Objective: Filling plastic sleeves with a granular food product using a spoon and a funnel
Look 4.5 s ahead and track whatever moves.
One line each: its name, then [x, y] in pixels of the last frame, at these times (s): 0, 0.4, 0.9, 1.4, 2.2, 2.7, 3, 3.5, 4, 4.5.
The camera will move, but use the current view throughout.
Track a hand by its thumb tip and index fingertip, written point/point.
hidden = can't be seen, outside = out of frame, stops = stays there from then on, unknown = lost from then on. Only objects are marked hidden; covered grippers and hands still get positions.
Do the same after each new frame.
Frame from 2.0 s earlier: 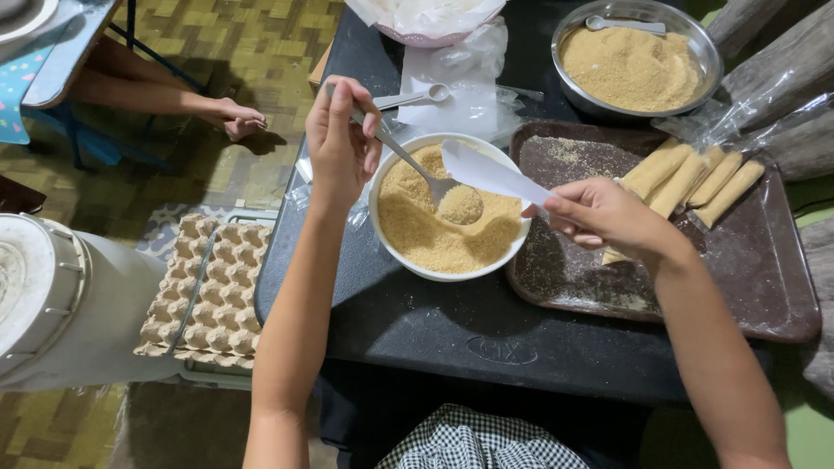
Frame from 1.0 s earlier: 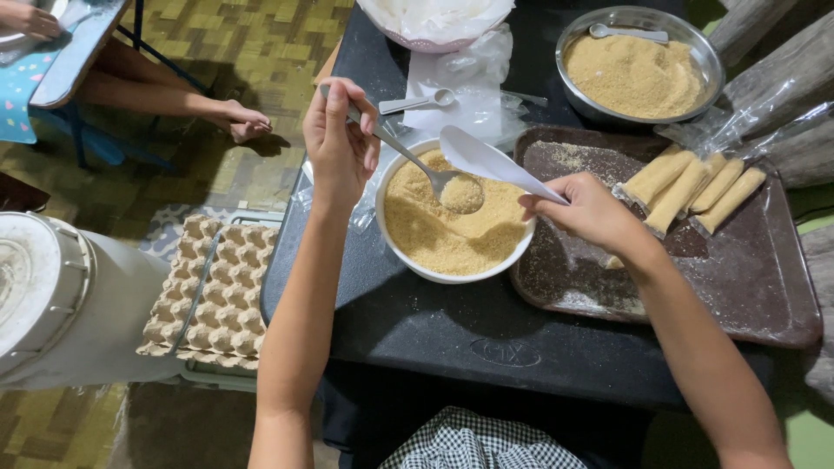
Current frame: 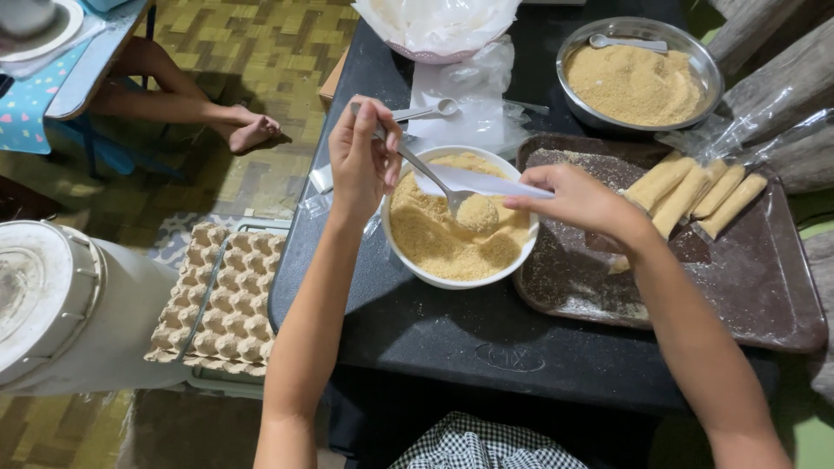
large metal spoon: [429, 173] [428, 156] [436, 154] [445, 153] [442, 150] [438, 147] [437, 145] [437, 155] [435, 164] [435, 165]
white paper funnel: [480, 184] [479, 195] [485, 191] [485, 183] [484, 180] [482, 178] [482, 175] [492, 144] [495, 134] [505, 131]
clear plastic sleeve, partly filled: [601, 246] [600, 244] [598, 248] [592, 251] [591, 253] [589, 253] [589, 253] [586, 243] [576, 243] [572, 240]
left hand: [362, 105]/[388, 113] [331, 103]/[356, 105] [341, 112]/[368, 112] [355, 119]/[385, 120] [347, 121]/[375, 119] [345, 115]/[369, 114] [343, 115]/[365, 113] stops
right hand: [504, 202]/[513, 210] [526, 190]/[531, 234] [528, 189]/[543, 231] [529, 195]/[524, 230] [534, 203]/[522, 225] [533, 201]/[521, 223] [532, 200]/[525, 225] [544, 176]/[533, 205] [546, 174]/[529, 198] [547, 176]/[523, 190]

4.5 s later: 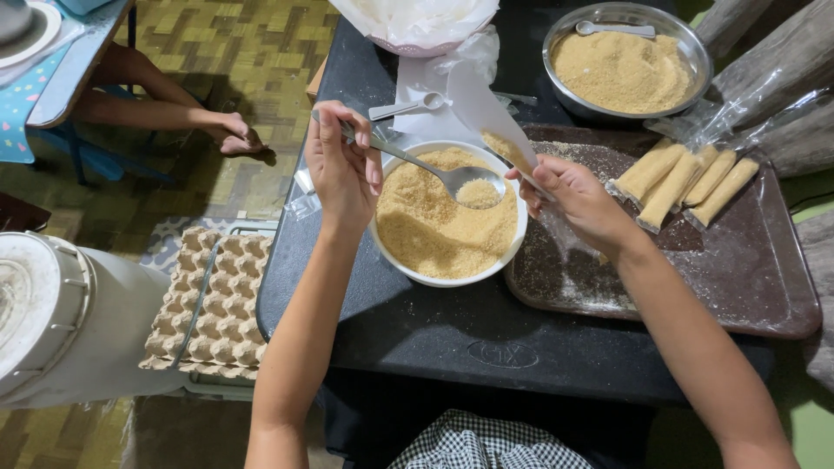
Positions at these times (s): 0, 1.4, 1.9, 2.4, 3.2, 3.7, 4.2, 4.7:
large metal spoon: [421, 163] [435, 148] [425, 138] [387, 128] [377, 123] [379, 127] [382, 128] [390, 133]
white paper funnel: [491, 125] [485, 166] [484, 160] [487, 130] [492, 130] [502, 124] [515, 113] [587, 68]
clear plastic sleeve, partly filled: [563, 234] [571, 239] [570, 241] [561, 232] [550, 228] [544, 226] [539, 223] [564, 211]
left hand: [318, 116]/[345, 117] [331, 149]/[364, 135] [298, 151]/[339, 138] [247, 137]/[272, 126] [263, 121]/[289, 118] [267, 119]/[294, 116] stops
right hand: [536, 170]/[513, 185] [526, 184]/[502, 201] [531, 182]/[505, 200] [537, 171]/[510, 184] [532, 174]/[508, 181] [534, 177]/[507, 178] [538, 175]/[509, 174] [579, 157]/[548, 147]

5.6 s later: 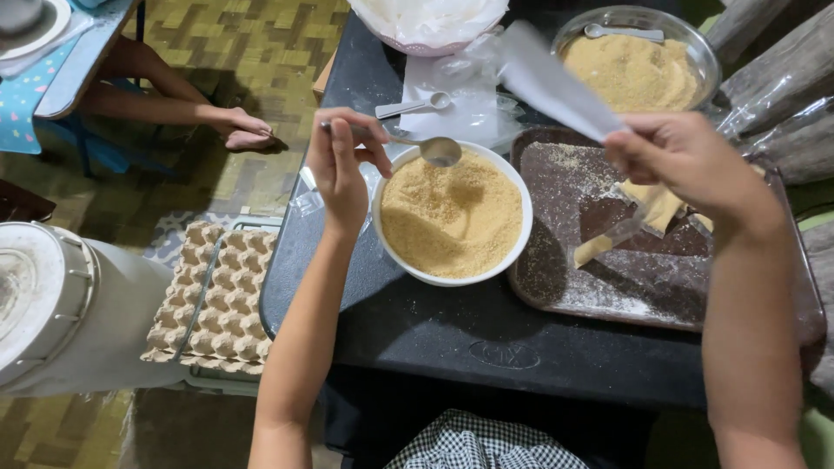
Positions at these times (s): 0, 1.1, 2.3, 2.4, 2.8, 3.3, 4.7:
large metal spoon: [407, 142] [414, 167] [413, 142] [411, 141] [400, 135] [402, 141] [397, 151]
white paper funnel: [558, 89] [472, 164] [465, 173] [465, 172] [464, 170] [469, 169] [486, 111]
clear plastic sleeve, partly filled: [612, 234] [575, 238] [568, 244] [568, 244] [546, 252] stops
left hand: [337, 124]/[365, 129] [316, 112]/[347, 113] [296, 132]/[333, 126] [290, 131]/[328, 127] [272, 128]/[305, 123] [276, 124]/[309, 121] [279, 119]/[306, 118]
right hand: [611, 143]/[596, 158] [518, 190]/[501, 194] [508, 194]/[487, 194] [508, 193]/[489, 195] [508, 190]/[491, 188] [510, 185]/[491, 196] [526, 164]/[498, 167]

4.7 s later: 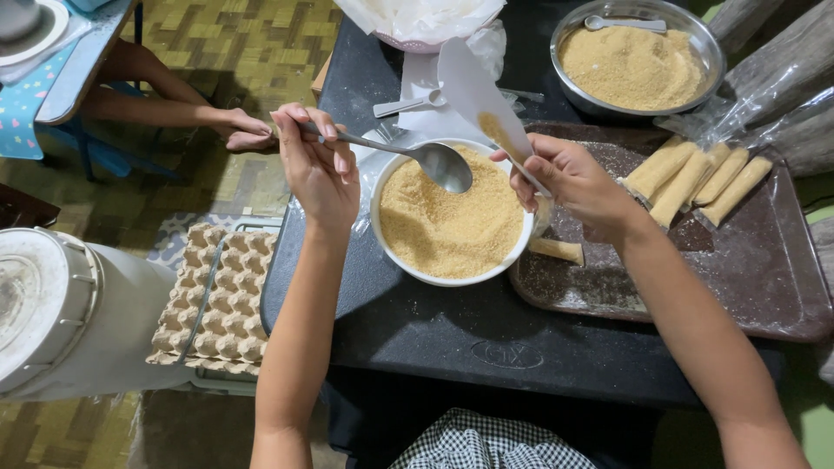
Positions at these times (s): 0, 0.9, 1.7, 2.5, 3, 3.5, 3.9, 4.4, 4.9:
large metal spoon: [395, 150] [396, 149] [420, 161] [420, 176] [412, 178] [413, 161] [415, 158] [411, 151] [400, 157]
white paper funnel: [485, 107] [522, 84] [691, 36] [485, 132] [471, 176] [471, 191] [471, 189] [470, 186] [480, 129]
clear plastic sleeve, partly filled: [547, 244] [550, 240] [657, 213] [599, 240] [596, 248] [594, 252] [593, 251] [593, 250] [590, 244]
left hand: [275, 120]/[302, 118] [279, 119]/[307, 118] [366, 131]/[389, 141] [360, 119]/[383, 135] [302, 119]/[339, 126] [305, 131]/[343, 130] [309, 134]/[345, 134] [298, 131]/[332, 127] [279, 125]/[311, 122]
right hand: [526, 160]/[498, 164] [537, 156]/[508, 161] [701, 83]/[671, 109] [543, 165]/[525, 181] [520, 188]/[522, 223] [511, 196]/[521, 234] [510, 191]/[525, 230] [512, 191]/[521, 229] [528, 159]/[512, 192]

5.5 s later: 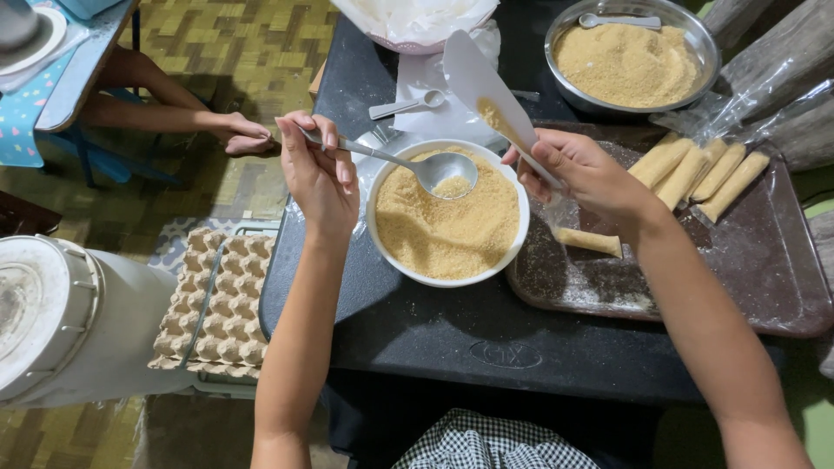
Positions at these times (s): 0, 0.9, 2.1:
large metal spoon: [395, 159] [397, 161] [411, 151]
white paper funnel: [489, 99] [580, 60] [475, 174]
clear plastic sleeve, partly filled: [575, 237] [582, 220] [563, 234]
left hand: [276, 127]/[309, 125] [281, 126]/[313, 127] [290, 140]/[323, 137]
right hand: [537, 145]/[513, 166] [587, 107]/[545, 122] [524, 176]/[538, 214]

